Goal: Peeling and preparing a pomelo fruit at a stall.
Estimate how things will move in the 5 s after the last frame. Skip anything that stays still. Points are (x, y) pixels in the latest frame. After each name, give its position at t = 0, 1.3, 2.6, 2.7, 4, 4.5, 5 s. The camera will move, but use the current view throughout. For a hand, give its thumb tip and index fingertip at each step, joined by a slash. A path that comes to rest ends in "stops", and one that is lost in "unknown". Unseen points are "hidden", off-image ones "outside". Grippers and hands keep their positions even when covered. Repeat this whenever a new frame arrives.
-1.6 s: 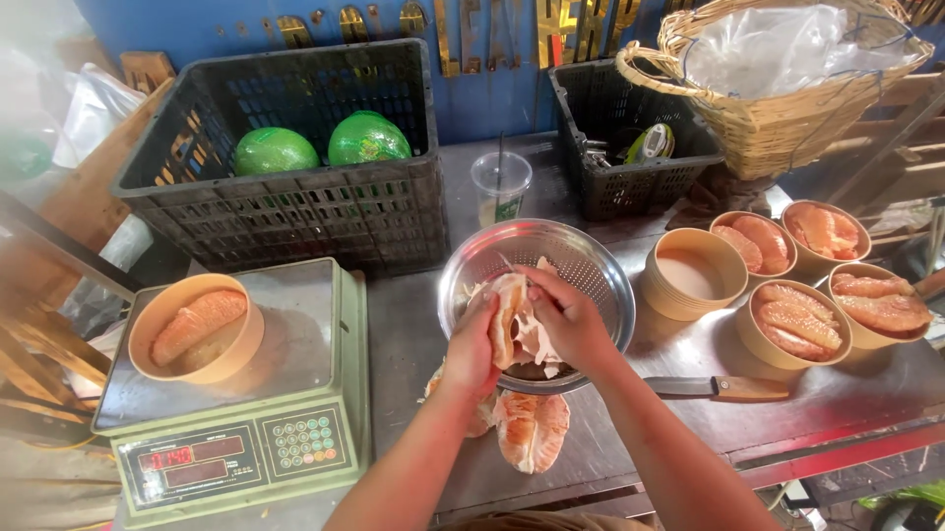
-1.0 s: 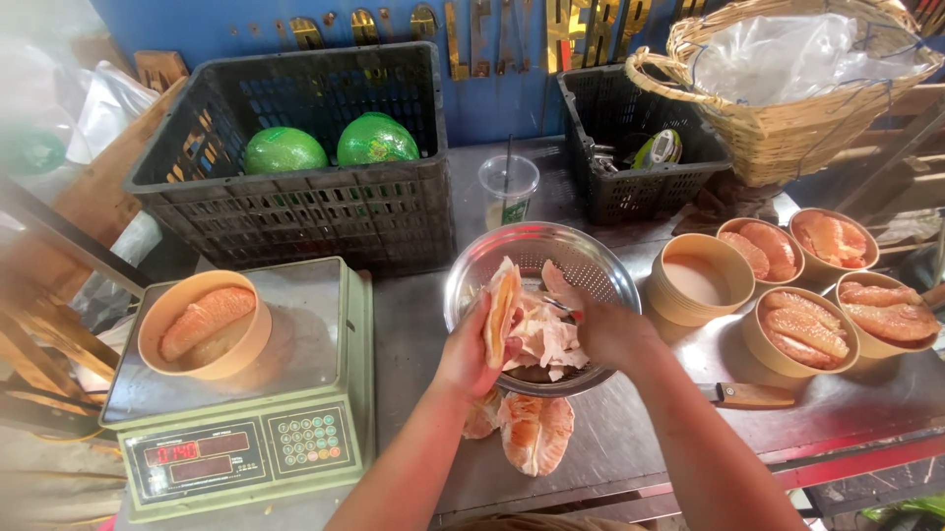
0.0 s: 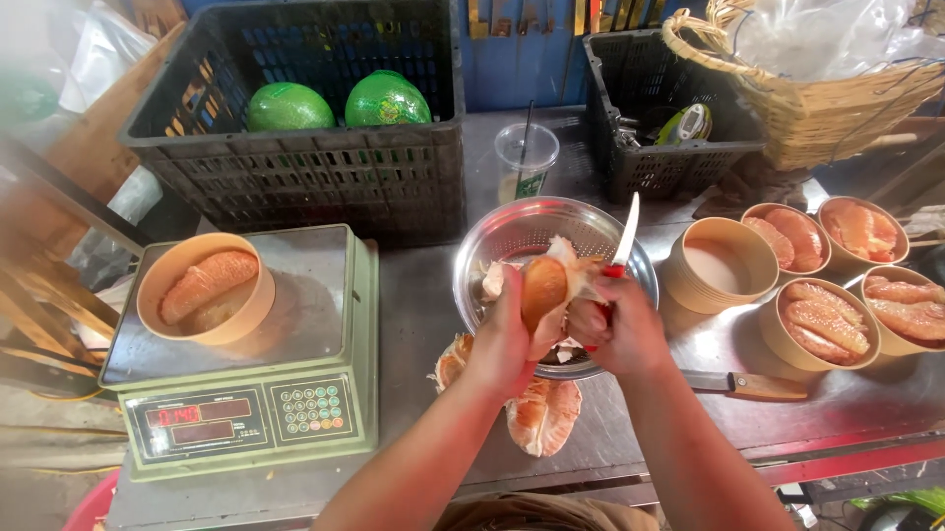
steel colander: (554, 283) (554, 283) (508, 237) (465, 277) outside outside (238, 496)
red-handled paring knife: (620, 258) (621, 315) (688, 414) (654, 404) (459, 410) (449, 452) (647, 433)
single pomelo segment: (543, 295) (550, 303) (624, 475) hidden hidden hidden (763, 522)
pile of pomelo peel scraps: (549, 317) (549, 317) (503, 269) (458, 304) outside outside hidden
left hand: (506, 270)/(560, 273) (474, 276)/(549, 259) (387, 306)/(401, 324) (315, 369)/(337, 384) outside outside unknown
right hand: (604, 280)/(585, 280) (612, 319)/(603, 301) (649, 414)/(656, 395) (618, 412)/(622, 392) (442, 438)/(435, 414) (432, 478)/(423, 455) (628, 459)/(633, 429)

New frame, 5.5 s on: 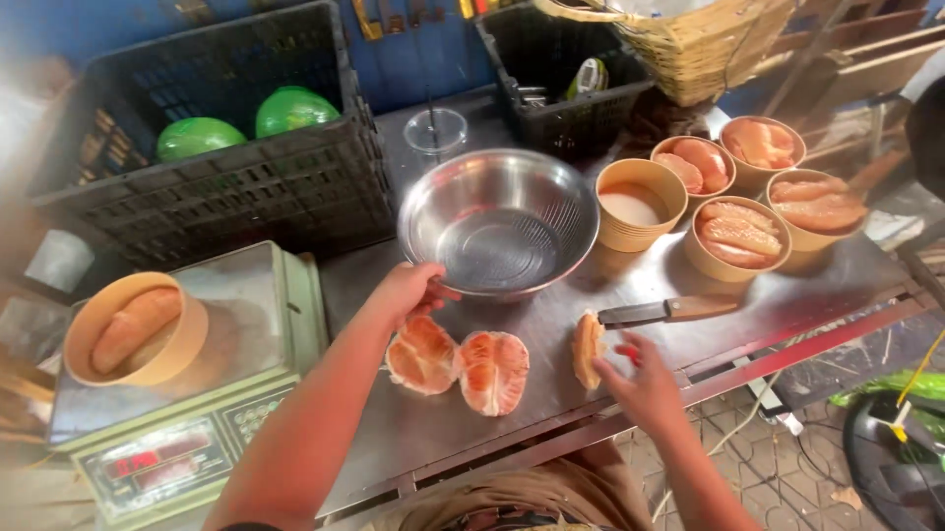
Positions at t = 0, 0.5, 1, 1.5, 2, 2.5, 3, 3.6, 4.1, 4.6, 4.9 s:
steel colander: (499, 221) (477, 237) stops
red-handled paring knife: (626, 350) (599, 329) (521, 247) (536, 224) (517, 215) (506, 250) (507, 245) (575, 359) (589, 318) (534, 239) (498, 238)
single pomelo segment: (588, 350) (561, 310) (423, 217) (415, 212) (426, 214) (391, 209) (412, 214) (462, 240) (482, 253) (482, 221) (462, 220)
crumpled pomelo membrane: hidden hidden hidden hidden hidden (481, 249) (478, 246) (556, 367) (567, 373) stops
left hand: (441, 271)/(446, 287) (491, 305)/(484, 283) (456, 258)/(481, 225) (441, 219)/(464, 225) (458, 222)/(474, 223) (387, 210)/(398, 193) (403, 205)/(428, 210) (472, 222)/(485, 235) (492, 264)/(495, 249) (491, 231)/(450, 193) (439, 219)/(455, 197)
right hand: (597, 366)/(629, 335) (565, 349)/(582, 319) (486, 254)/(495, 239) (504, 235)/(502, 242) (487, 231)/(495, 241) (486, 253)/(487, 261) (484, 252)/(486, 266) (561, 370)/(572, 353) (561, 325)/(571, 306) (506, 246)/(512, 233) (483, 246)/(492, 236)

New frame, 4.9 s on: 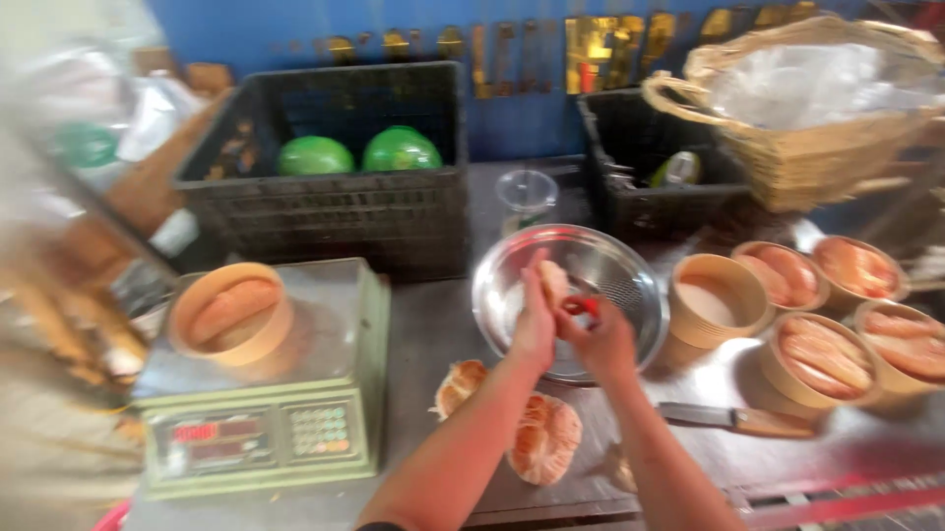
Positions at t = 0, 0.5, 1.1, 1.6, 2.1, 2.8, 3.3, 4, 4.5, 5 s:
red-handled paring knife: (577, 305) (604, 289) (644, 293) (567, 296) (556, 307) (650, 276) (650, 405) (659, 429) (576, 456) (465, 492)
paper bowl with a pomelo segment: (230, 316) (230, 316) (230, 316) (230, 316) (230, 316) (230, 316) (230, 316) (230, 316) (252, 312) (426, 393)
single pomelo segment: (554, 286) (577, 281) (571, 289) (541, 277) (535, 283) (535, 304) (550, 335) (564, 354) stops
pale pomelo membrane strip: hidden hidden (605, 294) hidden hidden (616, 286) (624, 422) (586, 438) stops
small pale pomelo piece: hidden (266, 317) (266, 317) (266, 317) (266, 317) (266, 317) (266, 317) (266, 317) (303, 321) (436, 413)
left hand: (523, 273)/(540, 254) (568, 274)/(577, 263) (556, 266)/(578, 268) (524, 258)/(542, 258) (517, 259)/(531, 262) (544, 278)/(559, 281) (546, 303)/(542, 308) (155, 316)/(101, 331) (255, 350)/(278, 338) (401, 410)/(398, 365)
right hand: (560, 310)/(571, 302) (587, 296)/(591, 302) (625, 294)/(623, 305) (553, 308)/(568, 312) (541, 320)/(560, 312) (627, 288)/(617, 289) (643, 417)/(656, 428) (625, 435)/(649, 435) (559, 421)/(546, 393) (482, 494)/(477, 474)

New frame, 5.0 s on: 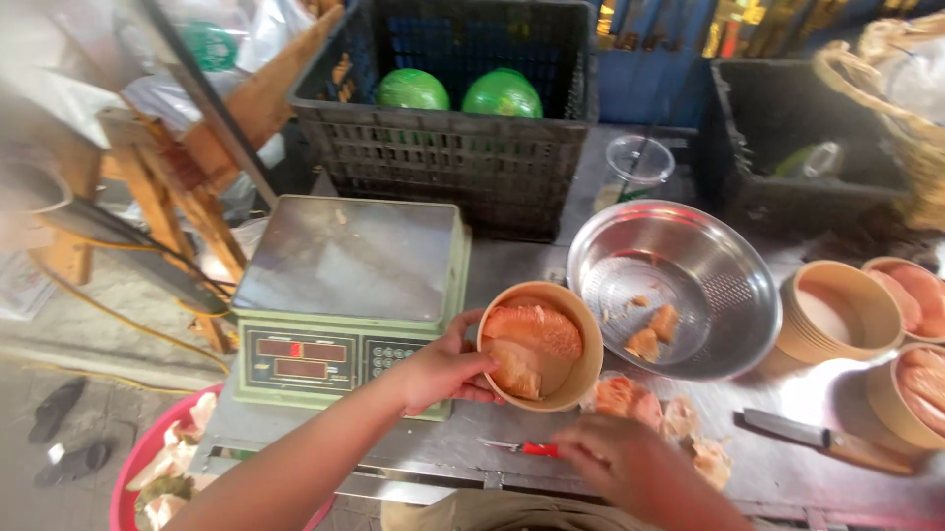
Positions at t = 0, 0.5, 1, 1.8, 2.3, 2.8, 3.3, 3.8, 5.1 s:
paper bowl with a pomelo segment: (539, 347) (603, 371) (606, 340) (329, 253) (342, 267) stops
smaller peeled pomelo half: (560, 370) (560, 370) (560, 370) (551, 363) (540, 365) (615, 283) (633, 284) (639, 296) (629, 282)
small pale pomelo piece: (515, 369) (563, 364) (615, 358) (718, 325) stops
left hand: (495, 359)/(488, 316) (555, 366)/(553, 324) (557, 334)/(556, 312) (287, 257)/(294, 266) (521, 355)/(512, 349) (595, 273)/(590, 259) (624, 267)/(615, 268) (621, 268)/(610, 266) (599, 265)/(587, 261)
right hand: (565, 452)/(560, 433) (582, 414)/(551, 378) (616, 377)/(606, 358) (564, 396)/(564, 363) (529, 373)/(540, 320) (632, 274)/(646, 241) (663, 269)/(656, 261) (675, 259)/(671, 271) (648, 282)/(643, 292)

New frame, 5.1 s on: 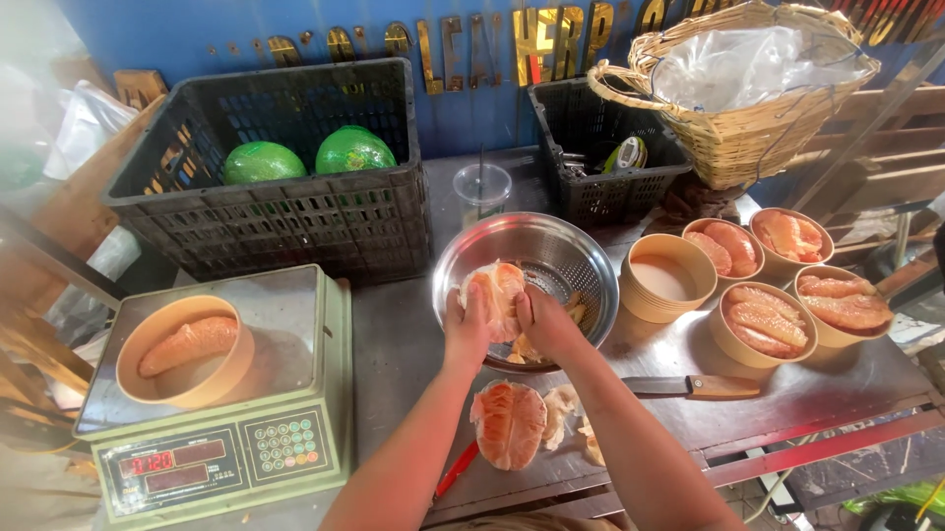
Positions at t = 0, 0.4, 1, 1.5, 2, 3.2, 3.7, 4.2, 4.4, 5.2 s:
smaller peeled pomelo half: (495, 298) (492, 293) (417, 338) (391, 401) (387, 414) stops
larger peeled pomelo half: (508, 423) (508, 423) (508, 423) (506, 420) (470, 406) (494, 296) (493, 297) (483, 312) (487, 434) (473, 407)
left hand: (472, 287)/(467, 285) (476, 284)/(470, 279) (388, 320)/(403, 308) (436, 385)/(423, 377) (480, 422)/(441, 395) (492, 280)/(484, 265) (484, 280)/(481, 267) (460, 295)/(458, 285) (494, 401)/(495, 393) (511, 305)/(512, 320)
right hand: (519, 293)/(520, 302) (521, 305)/(529, 285) (536, 432)/(518, 401) (529, 459)/(497, 375) (471, 457)/(492, 400) (530, 278)/(517, 278) (537, 270)/(530, 280) (564, 259)/(547, 274) (553, 259)/(544, 278) (521, 297)/(522, 307)

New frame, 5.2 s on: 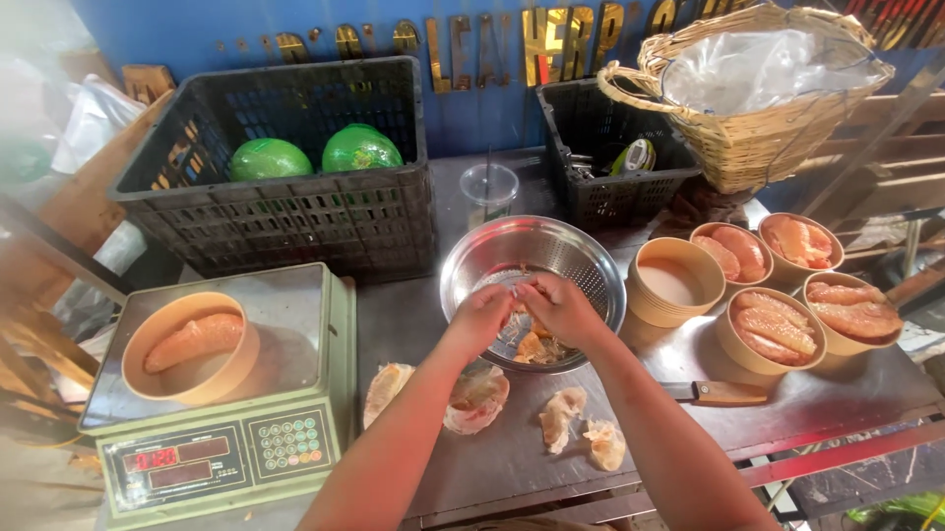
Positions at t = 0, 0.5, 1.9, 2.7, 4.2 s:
red-handled paring knife: (444, 424) (444, 424) (444, 424) (444, 424) (549, 396)
left hand: (511, 296)/(512, 311) (502, 283)/(505, 304) outside (339, 528)/(325, 504) (474, 425)/(450, 382)
right hand: (521, 288)/(522, 298) (557, 292)/(562, 282) (82, 513)/(81, 487) (476, 457)/(479, 450) (551, 429)/(549, 416)

